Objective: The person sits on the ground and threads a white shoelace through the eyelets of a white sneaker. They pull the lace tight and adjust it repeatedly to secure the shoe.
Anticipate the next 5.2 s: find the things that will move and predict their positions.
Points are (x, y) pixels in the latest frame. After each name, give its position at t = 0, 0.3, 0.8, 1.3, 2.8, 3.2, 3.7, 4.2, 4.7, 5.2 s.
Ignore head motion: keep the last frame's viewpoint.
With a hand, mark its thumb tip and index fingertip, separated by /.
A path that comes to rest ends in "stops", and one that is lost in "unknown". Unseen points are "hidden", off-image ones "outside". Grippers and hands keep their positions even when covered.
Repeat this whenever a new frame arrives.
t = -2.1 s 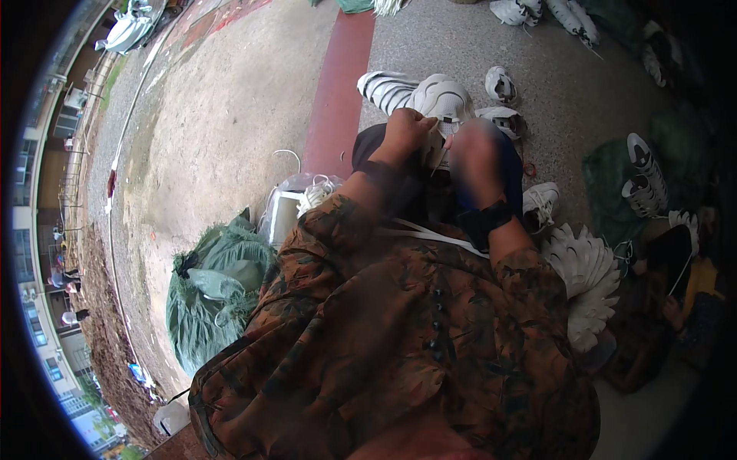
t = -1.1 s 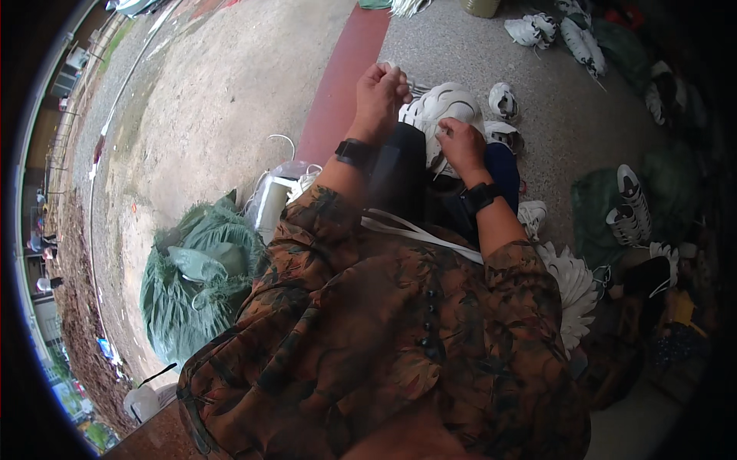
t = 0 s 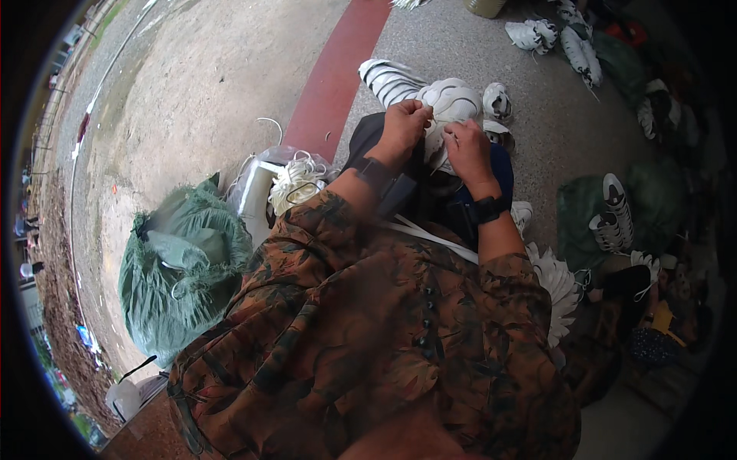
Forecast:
white shoelace: (438, 123) (440, 124) (448, 125) (446, 123) hidden (479, 141) (473, 168) (445, 129) (447, 131) (470, 123)
left hand: (433, 109)/(432, 116) (435, 114)/(432, 117) (441, 113)/(438, 111) (448, 113)/(443, 110) (452, 119)/(451, 115) (446, 150)/(443, 136) (441, 137)/(438, 137) (443, 125)/(445, 124) (448, 132)/(448, 128) (449, 171)/(463, 156)
right hand: (447, 133)/(448, 130) (452, 138)/(450, 121) (454, 124)/(452, 115) (456, 121)/(457, 115) (459, 161)/(457, 156) (533, 158)/(526, 153) (495, 158)/(493, 148) (450, 129)/(444, 130) (451, 140)/(447, 140) (475, 118)/(474, 121)

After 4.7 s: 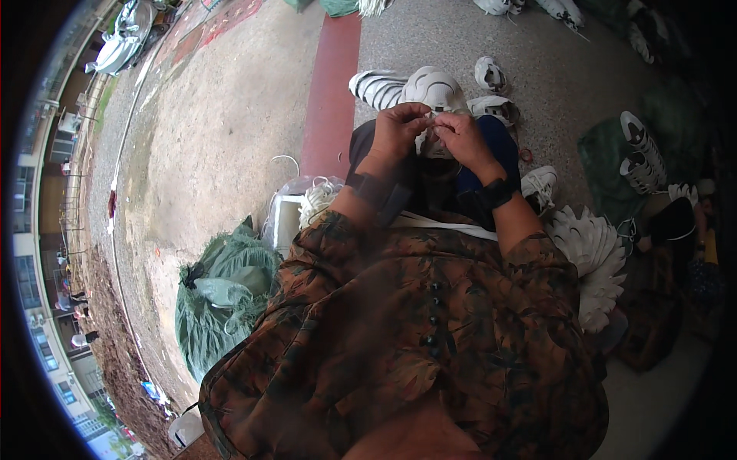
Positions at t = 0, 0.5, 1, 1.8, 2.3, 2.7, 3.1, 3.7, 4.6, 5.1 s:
white shoelace: (430, 120) (446, 104) (572, 144) (584, 186) (599, 141) (450, 148) (427, 132) (414, 134) (418, 149) (422, 152)
left hand: (429, 120)/(429, 116) (446, 157)/(454, 138) (434, 131)/(437, 121) (443, 99)/(448, 97) (437, 107)/(434, 95) (452, 149)/(452, 142) (456, 158)/(457, 151) (461, 143)/(460, 146) (472, 171)/(451, 177) (471, 182)/(464, 176)
right hand: (437, 127)/(433, 127) (449, 97)/(450, 100) unknown

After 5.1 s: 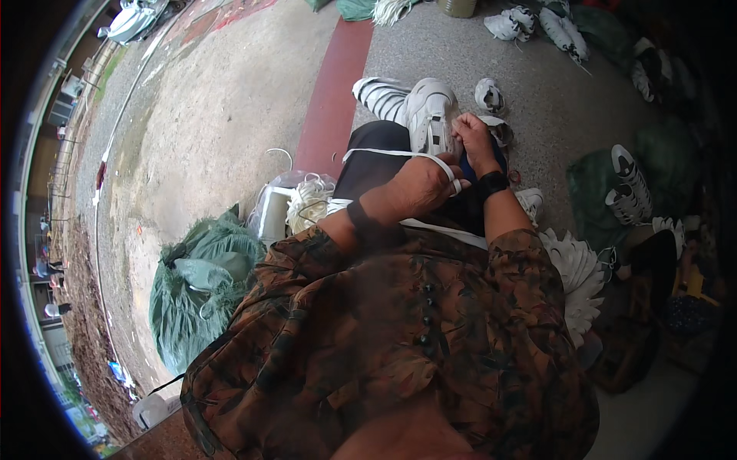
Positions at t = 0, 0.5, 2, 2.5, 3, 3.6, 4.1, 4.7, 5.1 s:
white shoelace: (420, 155) (417, 165) (420, 175) (431, 128) (437, 121) stops
left hand: (463, 189)/(457, 182) (465, 201)/(456, 197) (410, 226)/(410, 226) (289, 198)/(291, 204) (429, 137)/(427, 125) (429, 122)/(428, 118) (419, 130)/(421, 127) (308, 139)/(310, 138) (244, 191)/(245, 191)
right hand: (454, 120)/(455, 127) (457, 127)/(457, 132) (435, 135)/(432, 133) (528, 202)/(533, 206) (452, 140)/(455, 130) (457, 138)/(456, 133) (459, 140)/(459, 138) (546, 186)/(545, 188) (581, 259)/(580, 261)

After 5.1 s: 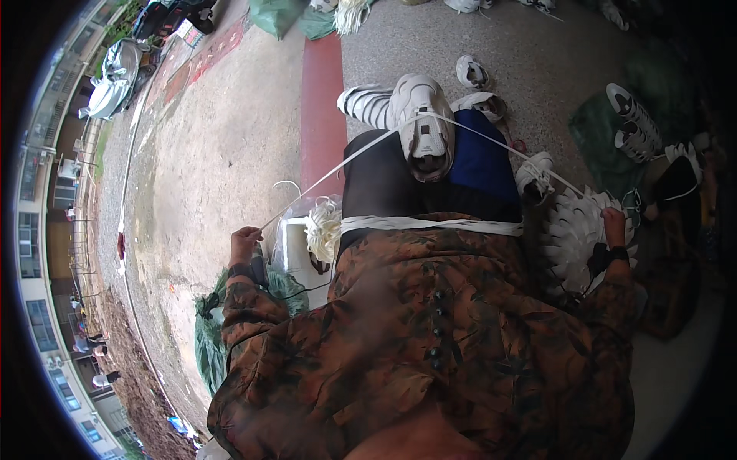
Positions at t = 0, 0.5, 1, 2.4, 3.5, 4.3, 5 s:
white shoelace: (424, 115) (426, 113) (429, 110) (425, 111) (421, 115) (448, 107) (447, 103)
left hand: (259, 231)/(261, 231) (288, 241)/(284, 247) (408, 131)/(405, 138) (407, 116)/(405, 120) (420, 124)/(413, 121) (412, 125)/(409, 123) (429, 123)/(429, 122)
right hand: (605, 211)/(604, 213) (587, 229)/(589, 230) (445, 117)/(451, 119) (442, 120)/(444, 119) (423, 119)/(424, 118) (490, 97)/(495, 104) (441, 135)/(441, 108)

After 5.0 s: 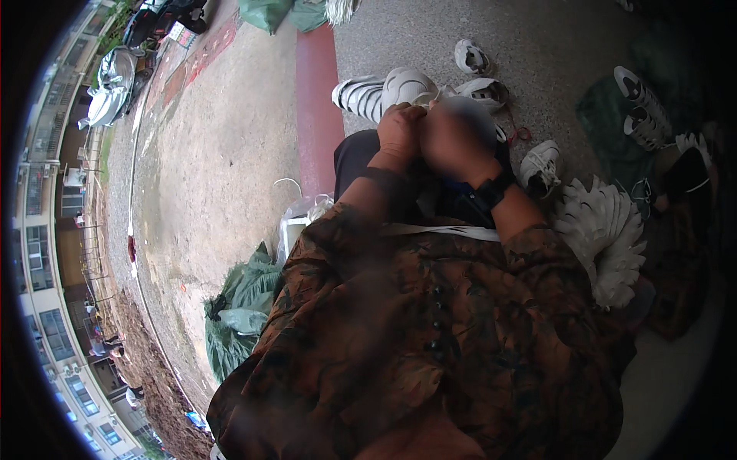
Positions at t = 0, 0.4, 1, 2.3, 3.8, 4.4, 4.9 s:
white shoelace: (440, 97) (448, 101) (445, 104) (419, 112) (417, 112) (437, 115) (436, 114)
left hand: (422, 118)/(423, 117) (424, 118)/(423, 119) (429, 120)/(425, 120) (312, 172)/(310, 168) (405, 119)/(404, 121) (415, 127)/(398, 113) (380, 131)/(373, 132)
right hand: (435, 133)/(433, 104) (436, 129)/(436, 116) (437, 131)/(452, 124) (531, 137)/(527, 132) (428, 107)/(428, 108) (493, 107)/(497, 100) (533, 125)/(528, 124)

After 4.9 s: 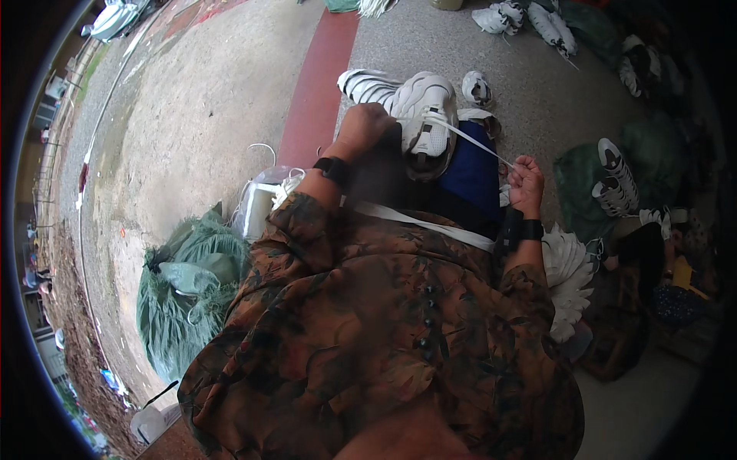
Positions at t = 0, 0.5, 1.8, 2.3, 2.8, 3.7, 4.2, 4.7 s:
white shoelace: (444, 124) (438, 121) (424, 119) (429, 120) (438, 120) (425, 127) (430, 119) (433, 115)
left hand: (392, 122)/(383, 121) (392, 139)/(388, 133) (254, 173)/(256, 170) (272, 213)/(268, 214) (432, 139)/(428, 136) (427, 160)/(426, 157) (426, 135)/(424, 134) (429, 127)/(425, 129)
right hand: (522, 160)/(519, 158) (484, 160)/(486, 144) (542, 225)/(538, 229) (532, 268)/(534, 270) (458, 134)/(458, 138) (447, 124)/(448, 126) (440, 120)/(444, 122) (442, 131)/(440, 128)

